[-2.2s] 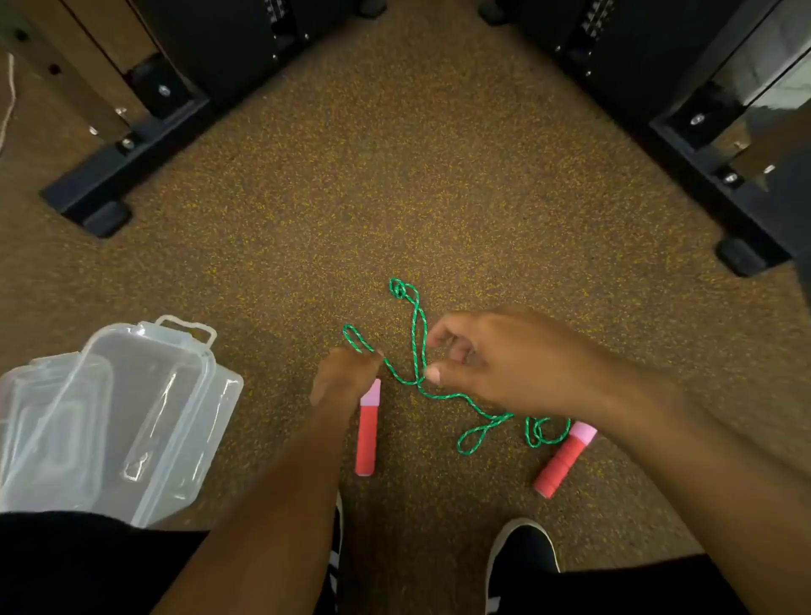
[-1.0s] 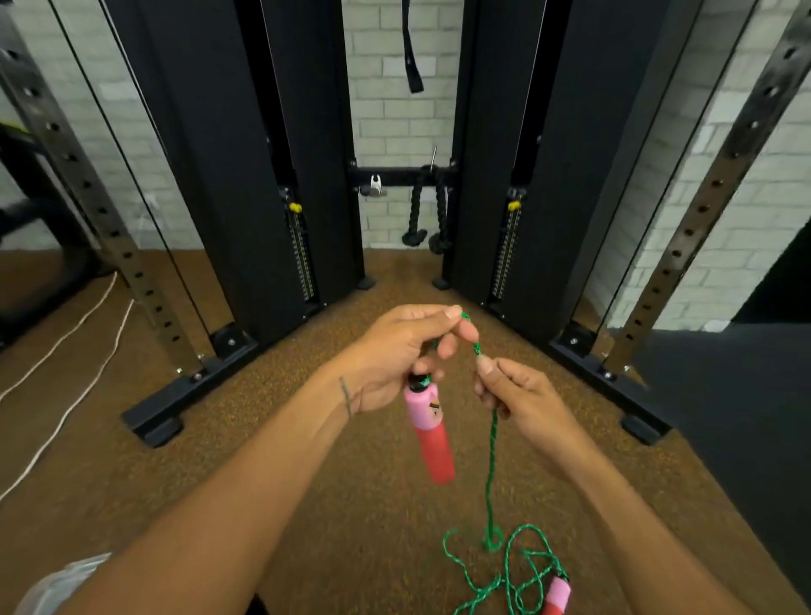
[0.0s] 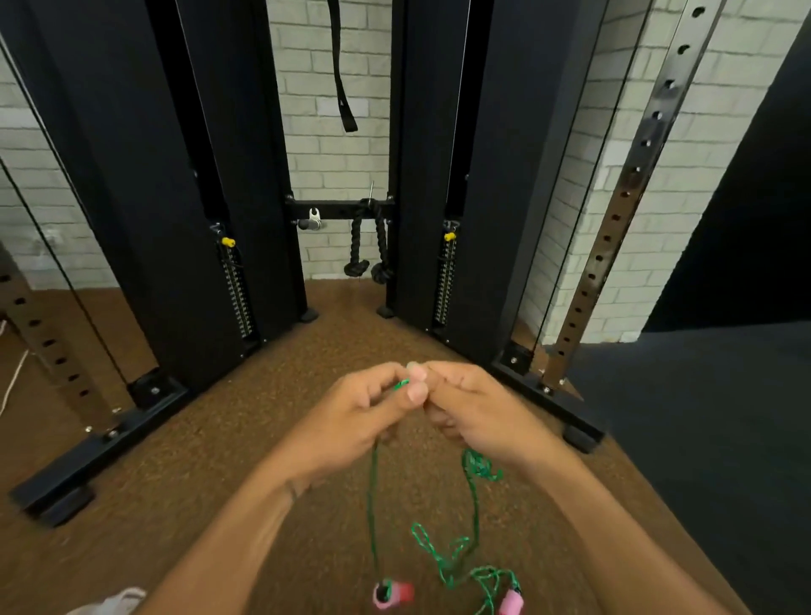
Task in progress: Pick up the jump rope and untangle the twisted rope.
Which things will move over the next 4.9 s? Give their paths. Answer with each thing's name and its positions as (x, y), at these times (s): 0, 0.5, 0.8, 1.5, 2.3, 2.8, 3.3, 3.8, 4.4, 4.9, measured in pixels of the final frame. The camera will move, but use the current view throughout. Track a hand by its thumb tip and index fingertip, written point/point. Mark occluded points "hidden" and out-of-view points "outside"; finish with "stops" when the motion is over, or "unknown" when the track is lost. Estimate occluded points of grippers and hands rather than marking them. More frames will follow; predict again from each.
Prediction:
green jump rope with red and pink handles: (471, 472) (380, 327) (409, 363) (404, 413) (389, 368) (391, 375) (408, 399) (369, 351) (406, 357) (382, 339)
left hand: (429, 389)/(435, 399) (235, 327)/(250, 347) (430, 380)/(443, 354) (400, 368)/(423, 362) (343, 374)/(342, 399) (344, 342)/(340, 364) (430, 413)/(433, 397) (248, 303)/(268, 332) (367, 326)/(378, 357) (285, 318)/(305, 346)
right hand: (408, 370)/(412, 409) (519, 310)/(513, 348) (427, 347)/(401, 371) (447, 342)/(443, 382) (471, 333)/(478, 372) (461, 372)/(472, 410) (431, 379)/(437, 414) (479, 360)/(483, 398) (456, 355)/(460, 392) (490, 327)/(486, 363)

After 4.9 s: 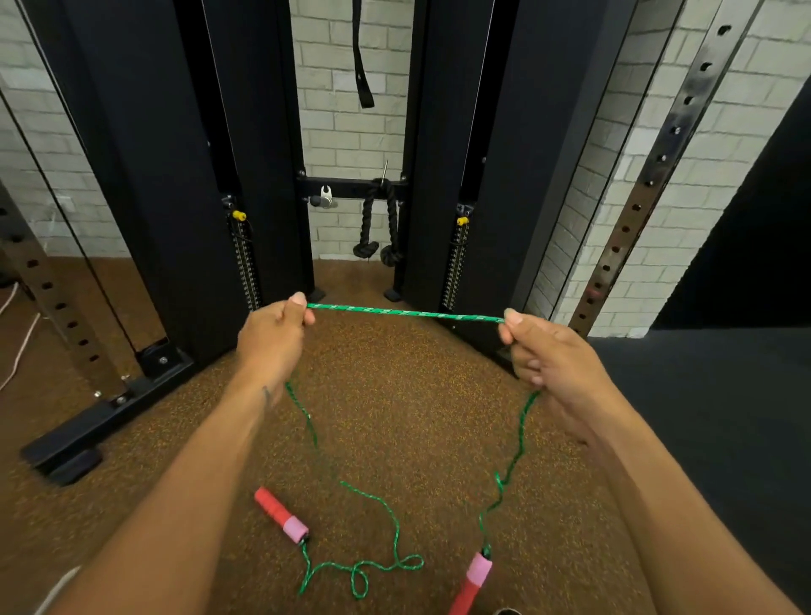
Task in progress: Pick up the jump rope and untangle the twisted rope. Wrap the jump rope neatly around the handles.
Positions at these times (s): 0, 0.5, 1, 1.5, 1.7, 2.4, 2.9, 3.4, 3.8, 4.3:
green jump rope with red and pink handles: (399, 313) (375, 444) (422, 364) (394, 445) (403, 310) (393, 451) (463, 448) (463, 368) (430, 375) (415, 405)
left hand: (298, 291)/(317, 319) (406, 310)/(413, 341) (378, 334)/(374, 315) (404, 307)/(413, 320) (328, 300)/(341, 311) (374, 301)/(387, 322) (449, 395)/(454, 382) (459, 379)/(461, 382) (455, 392)/(448, 403) (445, 373)/(474, 359)
right hand: (507, 308)/(501, 345) (481, 320)/(478, 360) (487, 311)/(488, 350) (472, 329)/(472, 364) (501, 318)/(500, 352) (492, 331)/(493, 365) (508, 333)/(532, 361) (483, 344)/(486, 358) (455, 358)/(489, 368) (456, 365)/(437, 375)

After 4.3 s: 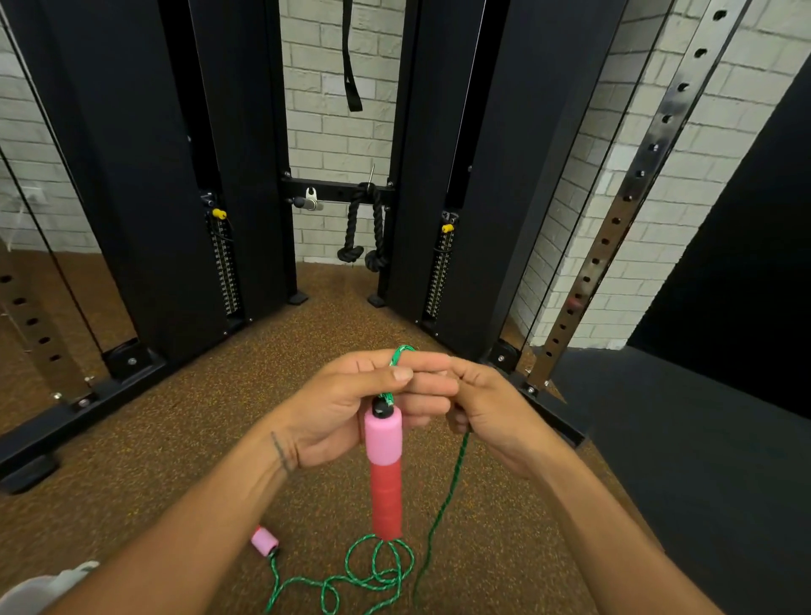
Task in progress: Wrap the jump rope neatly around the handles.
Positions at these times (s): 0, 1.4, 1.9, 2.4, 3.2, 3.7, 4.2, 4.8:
green jump rope with red and pink handles: (387, 412) (383, 392) (401, 413) (399, 406) (389, 402) (395, 401) (393, 377) (379, 379)
left hand: (418, 378)/(449, 365) (398, 370)/(405, 330) (430, 382)/(456, 393) (429, 375)/(460, 380) (410, 362)/(433, 383) (422, 370)/(448, 378) (397, 340)/(429, 329) (386, 355)/(404, 334)
right hand: (432, 371)/(412, 381) (386, 411)/(397, 434) (435, 356)/(427, 371) (441, 349)/(426, 367) (404, 378)/(408, 397) (444, 346)/(434, 370) (408, 371)/(395, 395) (388, 407)/(388, 423)

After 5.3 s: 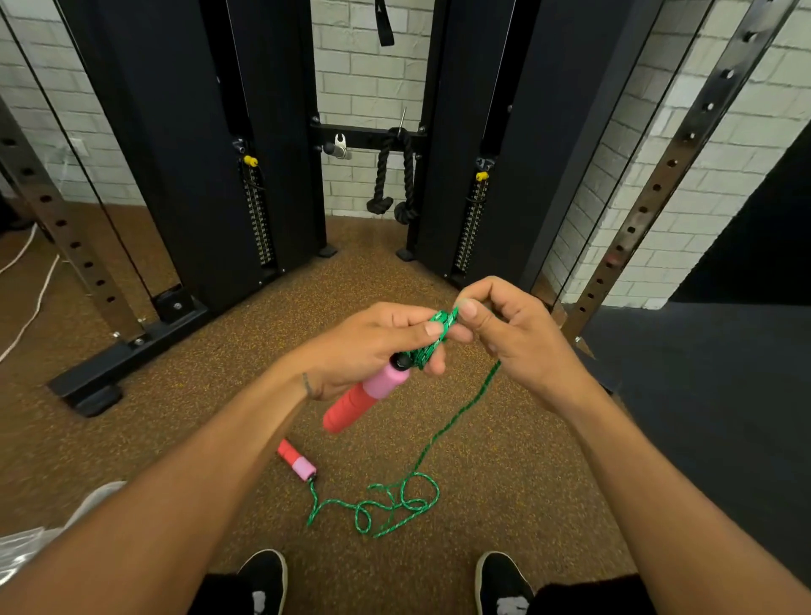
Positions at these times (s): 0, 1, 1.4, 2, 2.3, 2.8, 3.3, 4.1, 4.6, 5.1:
green jump rope with red and pink handles: (422, 353) (428, 320) (425, 321) (444, 347) (440, 338) (418, 312) (438, 339) (424, 328) (424, 308) (438, 334)
left hand: (444, 326)/(468, 338) (430, 284)/(466, 278) (430, 309)/(456, 299) (457, 322)/(488, 331) (454, 309)/(487, 312) (424, 281)/(450, 283) (449, 313)/(469, 330) (440, 296)/(468, 307) (433, 289)/(452, 276) (450, 312)/(466, 328)
right hand: (458, 301)/(454, 315) (433, 324)/(423, 343) (432, 348)/(440, 367) (474, 289)/(465, 308) (456, 318)/(431, 320) (424, 343)/(425, 374) (463, 299)/(455, 313) (455, 309)/(435, 327) (429, 334)/(427, 356) (456, 309)/(450, 324)

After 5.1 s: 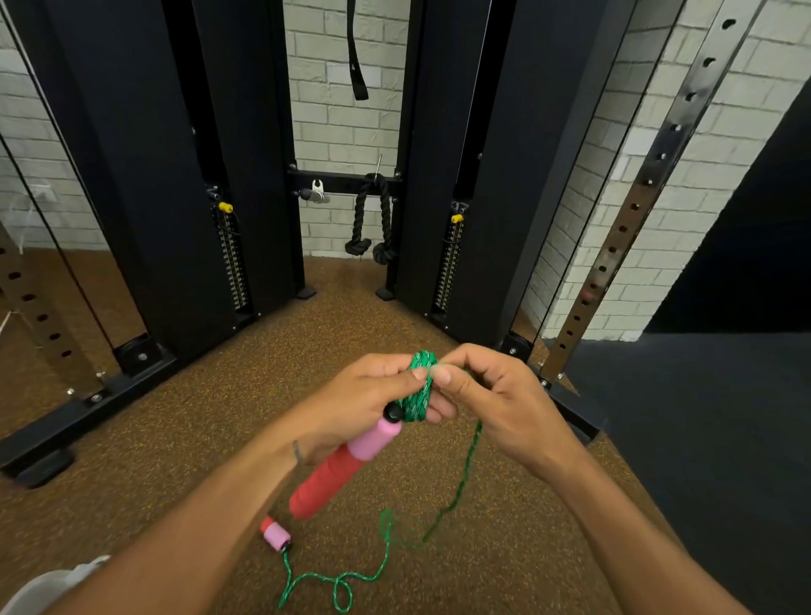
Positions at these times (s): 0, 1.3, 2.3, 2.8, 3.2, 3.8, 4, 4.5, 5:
green jump rope with red and pink handles: (416, 396) (390, 361) (417, 402) (400, 356) (394, 367) (419, 405) (425, 407) (404, 367) (404, 377)
left hand: (427, 371)/(446, 386) (394, 339)/(413, 326) (437, 379)/(460, 384) (407, 332)/(429, 323) (401, 346)/(414, 336) (431, 396)/(453, 392) (438, 402)/(462, 391) (416, 356)/(436, 337) (408, 357)/(432, 354)
right hand: (433, 369)/(427, 384) (395, 409)/(396, 448) (442, 357)/(431, 379) (413, 372)/(402, 396) (394, 411)/(400, 431) (438, 347)/(437, 361) (444, 347)/(432, 369) (410, 386)/(400, 409) (405, 406)/(405, 426)

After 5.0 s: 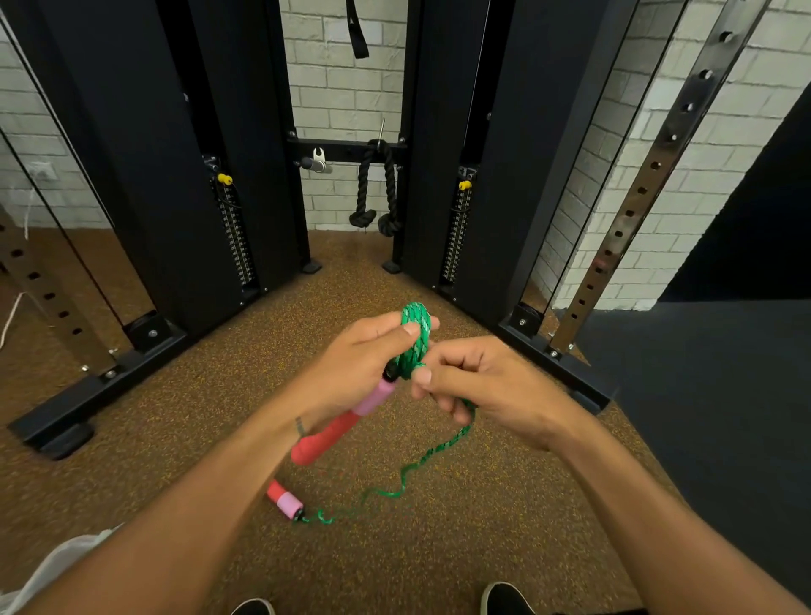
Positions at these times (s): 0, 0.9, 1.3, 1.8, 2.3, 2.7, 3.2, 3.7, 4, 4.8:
green jump rope with red and pink handles: (411, 346) (431, 369) (432, 364) (413, 332) (394, 326) (426, 380) (438, 380) (414, 338) (397, 335) (434, 393)
left hand: (414, 325)/(440, 323) (443, 369)/(466, 361) (441, 356)/(469, 347) (418, 313)/(442, 303) (400, 306)/(421, 302) (435, 341)/(460, 366) (443, 352)/(479, 365) (417, 308)/(446, 312) (402, 312)/(424, 311) (442, 382)/(464, 392)
right hand: (412, 376)/(412, 396) (455, 315)/(442, 333) (448, 327)/(429, 344) (414, 374)/(402, 390) (421, 369)/(423, 396) (456, 314)/(459, 337) (450, 323)/(437, 352) (413, 382)/(402, 402) (410, 398)/(415, 420) (446, 348)/(450, 351)

